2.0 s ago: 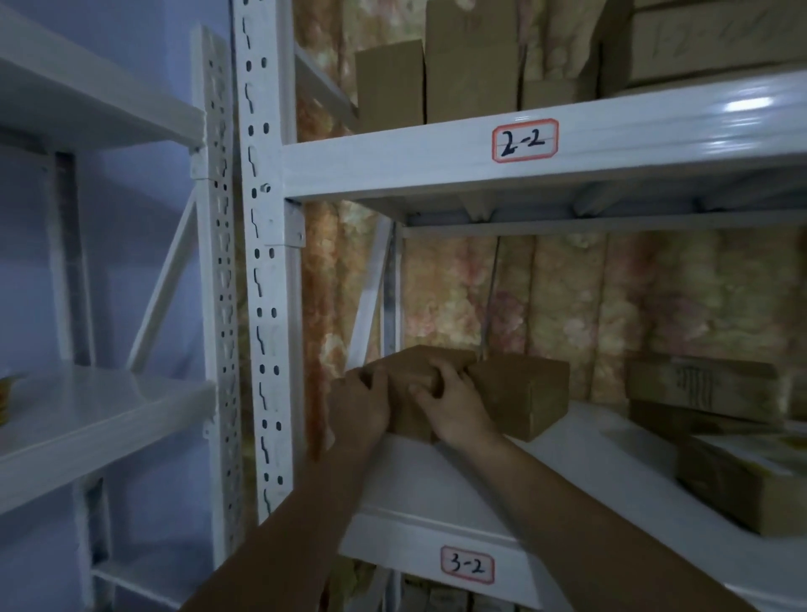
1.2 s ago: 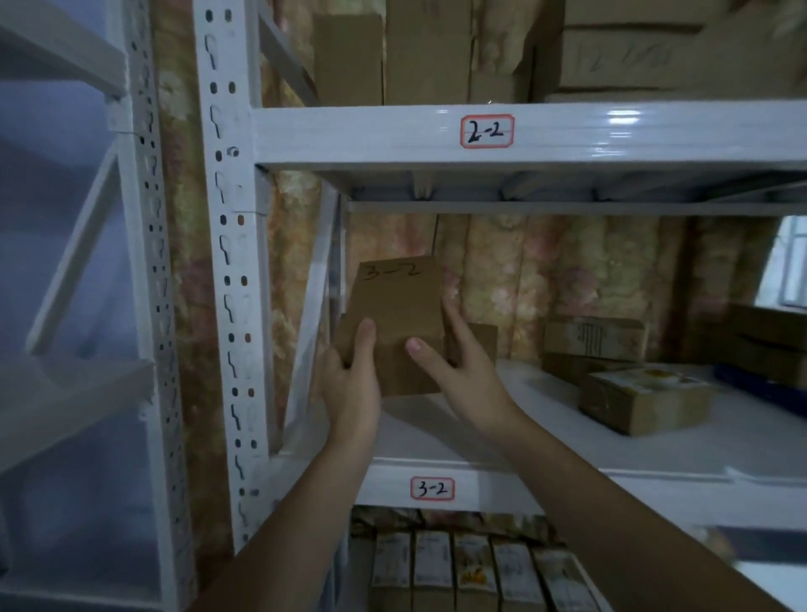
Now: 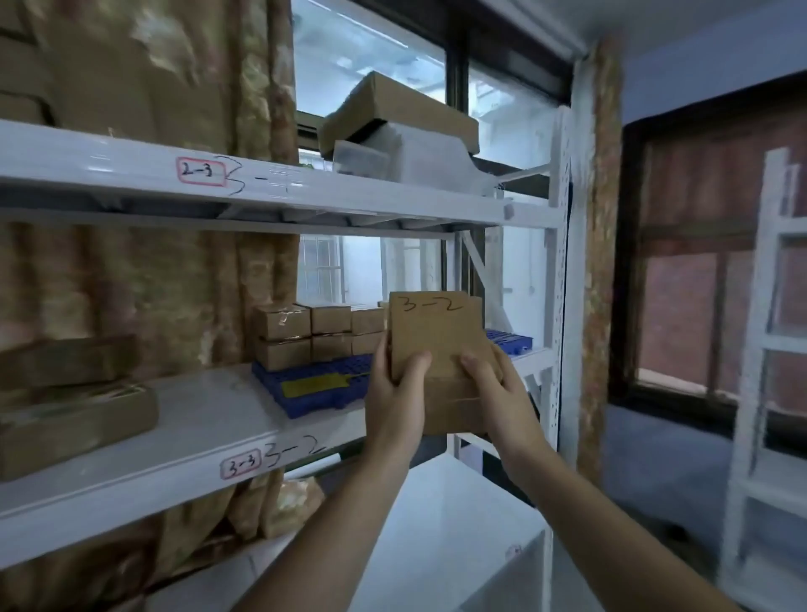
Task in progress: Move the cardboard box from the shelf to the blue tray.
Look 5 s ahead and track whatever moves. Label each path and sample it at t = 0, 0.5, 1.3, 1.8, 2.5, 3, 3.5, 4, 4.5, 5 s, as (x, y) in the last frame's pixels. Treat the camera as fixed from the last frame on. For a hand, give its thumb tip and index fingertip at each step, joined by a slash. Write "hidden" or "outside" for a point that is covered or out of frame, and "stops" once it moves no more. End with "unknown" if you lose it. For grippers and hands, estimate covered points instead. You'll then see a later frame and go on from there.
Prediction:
cardboard box marked 3-2: (439, 358) (457, 309) (421, 277) (417, 286) stops
left hand: (422, 350)/(402, 323) (447, 295)/(435, 288) (428, 255)/(422, 262) (412, 254)/(420, 272) (428, 263)/(396, 248) (299, 355)/(241, 337) outside outside outside outside
right hand: (467, 351)/(476, 334) (479, 295)/(478, 300) (445, 253)/(435, 263) (438, 253)/(431, 271) (435, 249)/(430, 231) (316, 346)/(271, 320) outside outside outside outside

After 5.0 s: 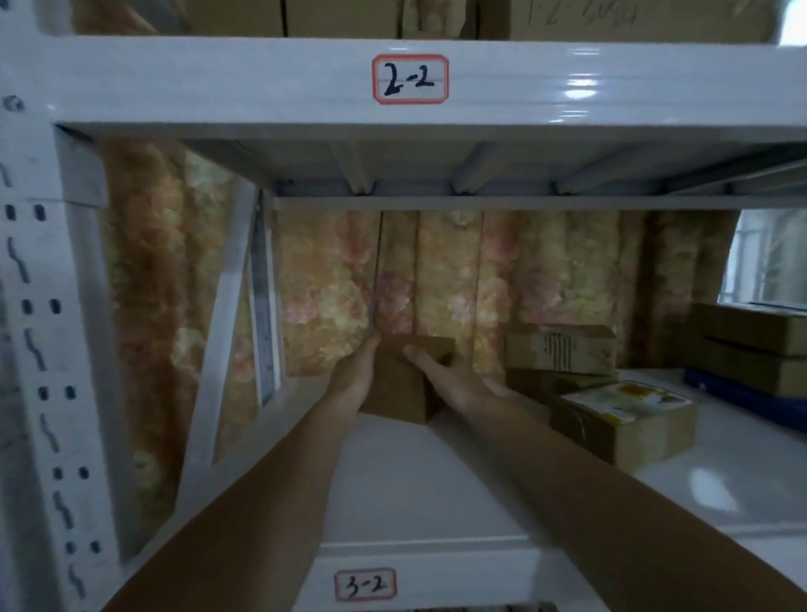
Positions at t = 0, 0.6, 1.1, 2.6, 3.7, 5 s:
cardboard box marked 2-2: (407, 376) (432, 338) (595, 311) outside outside outside
left hand: (379, 331)/(390, 358) (413, 311)/(405, 283) (579, 297)/(546, 256) outside outside outside
right hand: (397, 342)/(416, 352) (442, 312)/(467, 288) (652, 299)/(679, 243) outside outside outside

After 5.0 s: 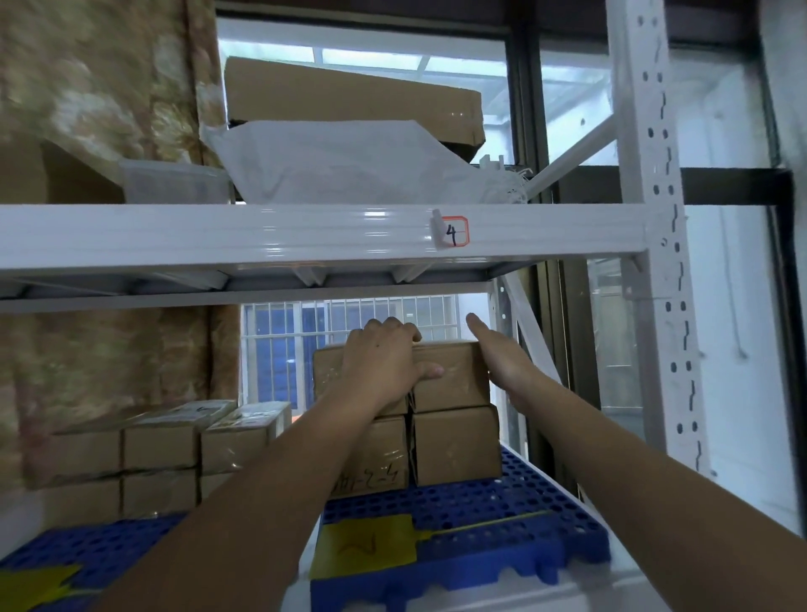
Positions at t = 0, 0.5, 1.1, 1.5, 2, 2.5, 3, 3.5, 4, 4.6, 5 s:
small cardboard box with black print: hidden outside outside outside outside outside outside outside outside outside (103, 391)
left hand: (444, 368)/(418, 333) (315, 397)/(287, 349) outside outside outside outside outside outside outside outside (38, 365)/(62, 347)
right hand: (468, 312)/(467, 330) (381, 358)/(388, 313) outside outside outside outside outside outside outside outside/(30, 416) (65, 371)/(128, 373)

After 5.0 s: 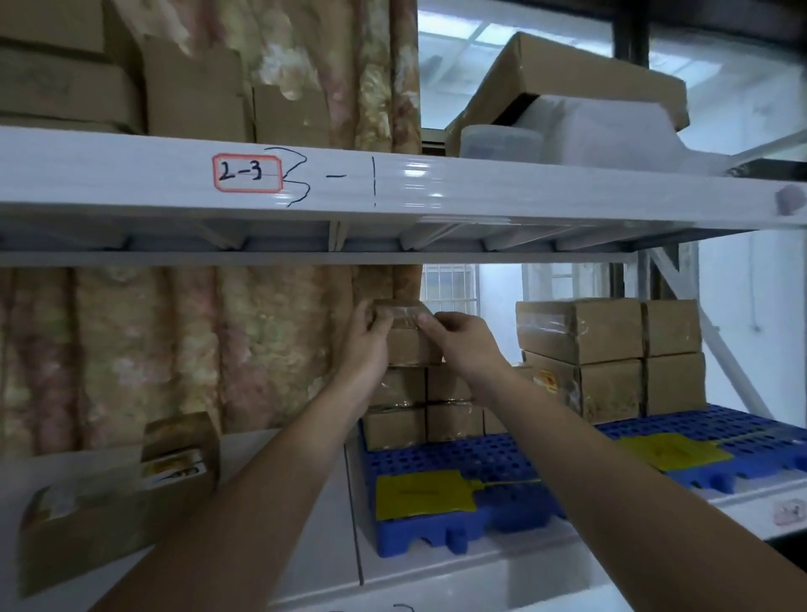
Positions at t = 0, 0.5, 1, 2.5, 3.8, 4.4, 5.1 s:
small cardboard box with black print: (405, 333) (400, 334) (397, 343) stops
small cardboard box with white and yellow label: (113, 520) (113, 520) (113, 520) (113, 520) (185, 462) (478, 410) (492, 326)
left hand: (386, 307)/(368, 294) (384, 305)/(381, 305) (376, 312)/(377, 318) (147, 468)/(130, 454) (150, 427)/(162, 430) (462, 376)/(448, 375) (506, 321)/(481, 296)
right hand: (417, 311)/(429, 318) (417, 307)/(417, 320) (407, 313)/(411, 328) (193, 490)/(189, 508) (167, 437)/(232, 413) (520, 397)/(504, 384) (523, 304)/(499, 314)

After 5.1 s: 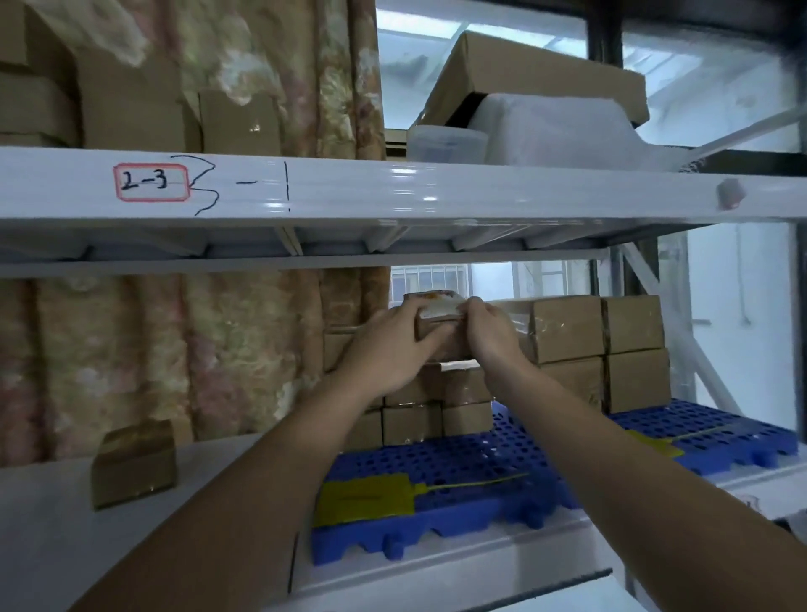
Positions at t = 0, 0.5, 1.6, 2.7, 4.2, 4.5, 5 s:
small cardboard box with white and yellow label: (440, 328) (420, 337) (415, 344) stops
small cardboard box with yellow sticker: (134, 463) (134, 463) (134, 463) (134, 463) (132, 417) (178, 359) (406, 317)
left hand: (451, 323)/(432, 297) (421, 324)/(406, 310) (415, 334)/(394, 313) (36, 549)/(18, 509) (115, 399)/(126, 389) (154, 342)/(174, 335) (382, 291)/(364, 283)
right hand: (472, 305)/(449, 315) (434, 307)/(427, 323) (427, 300)/(425, 306) (27, 546)/(108, 492) (146, 400)/(141, 401) (186, 340)/(196, 328) (438, 297)/(433, 284)

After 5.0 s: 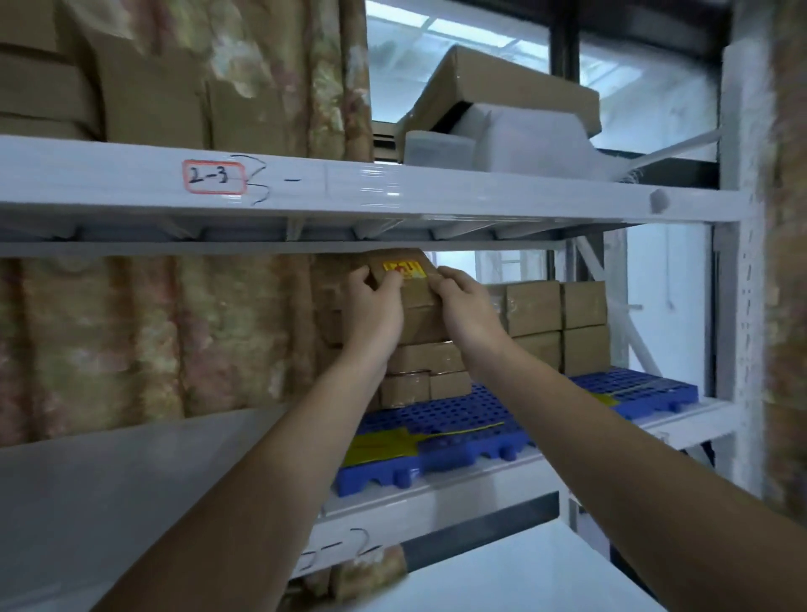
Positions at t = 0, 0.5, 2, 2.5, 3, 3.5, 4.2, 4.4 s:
small cardboard box with black print: (330, 324) (330, 324) (330, 324) (330, 324) (352, 326) (361, 326) (373, 327) (374, 327)
small cardboard box with yellow sticker: (409, 295) (470, 296) (444, 325) (444, 326) (444, 326) (455, 325) (466, 328) (472, 328)
left hand: (390, 273)/(369, 267) (494, 294)/(451, 278) (451, 294)/(431, 289) (341, 292)/(352, 293) (330, 317)/(360, 333) (337, 317)/(366, 336) (350, 324)/(371, 339) (375, 335)/(355, 344)
right hand: (438, 279)/(431, 268) (495, 273)/(483, 277) (456, 284)/(451, 295) (462, 295)/(457, 306) (457, 310)/(441, 325) (469, 308)/(452, 327) (480, 312)/(464, 328) (481, 322)/(476, 330)

